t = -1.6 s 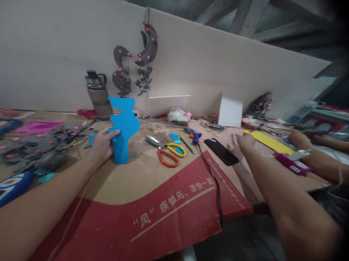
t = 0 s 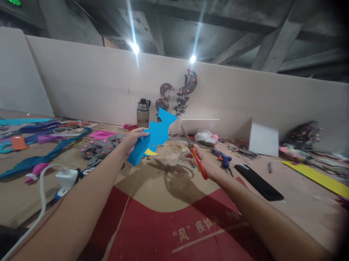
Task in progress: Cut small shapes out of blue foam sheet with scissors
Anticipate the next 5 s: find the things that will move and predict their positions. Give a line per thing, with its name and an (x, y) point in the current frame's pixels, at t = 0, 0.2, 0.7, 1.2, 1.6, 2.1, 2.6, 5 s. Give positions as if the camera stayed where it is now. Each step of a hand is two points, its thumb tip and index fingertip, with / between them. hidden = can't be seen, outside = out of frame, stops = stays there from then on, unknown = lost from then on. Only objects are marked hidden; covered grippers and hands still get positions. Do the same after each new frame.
large blue foam sheet: (155, 136) (155, 138) (161, 148) (163, 151) (162, 151) (159, 153) (157, 165) (182, 198)
red and yellow scissors: (194, 152) (194, 159) (195, 160) (196, 161) (195, 161) (195, 164) (195, 162) (216, 151)
small blue foam piece: hidden hidden hidden hidden hidden (181, 137) hidden (196, 150)
left hand: (151, 134)/(151, 131) (151, 136)/(152, 132) (159, 144)/(159, 141) (161, 146)/(161, 143) (161, 147)/(162, 143) (158, 148)/(159, 144) (159, 161)/(162, 158) (203, 150)/(201, 148)
right hand: (190, 161)/(188, 152) (186, 160)/(189, 161) (186, 157)/(189, 163) (186, 157)/(190, 163) (186, 157)/(187, 162) (184, 160)/(184, 165) (188, 156)/(189, 164) (203, 147)/(206, 144)

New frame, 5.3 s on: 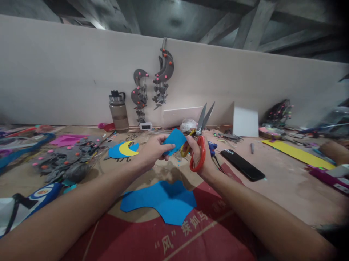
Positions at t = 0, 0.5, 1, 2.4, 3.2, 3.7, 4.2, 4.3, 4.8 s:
red and yellow scissors: (198, 141) (196, 144) (192, 149) (182, 153) (180, 155) (181, 162) (186, 153) (186, 152) (187, 149)
small blue foam piece: (175, 141) (171, 137) (167, 134) (164, 128) (166, 131) (167, 148) (169, 156) stops
left hand: (177, 146)/(175, 144) (172, 136)/(166, 134) (173, 139)/(170, 139) (163, 132)/(159, 130) (162, 132)/(154, 134) (162, 148)/(158, 148) (167, 178)/(167, 177) (168, 163)/(166, 163) (167, 160)/(168, 155)
right hand: (188, 136)/(190, 136) (182, 141)/(185, 139) (180, 143)/(181, 148) (169, 150)/(172, 156) (167, 155)/(175, 159) (166, 158)/(173, 167) (176, 141)/(179, 154) (177, 140)/(178, 151) (178, 140)/(179, 146)

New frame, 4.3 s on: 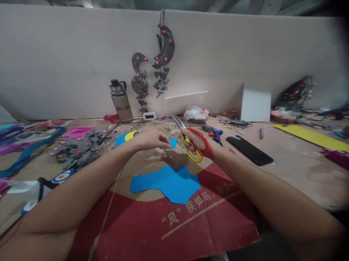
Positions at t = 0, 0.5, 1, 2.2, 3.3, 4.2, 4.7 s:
red and yellow scissors: (190, 138) (191, 135) hidden (184, 131) stops
small blue foam piece: (173, 143) (173, 143) (166, 121) (151, 102) (152, 104) (162, 102) (164, 104)
left hand: (172, 150)/(171, 150) (171, 147)/(172, 143) (170, 126)/(167, 126) (156, 110)/(148, 112) (157, 107)/(152, 110) (168, 105)/(164, 108) (171, 108)/(167, 110)

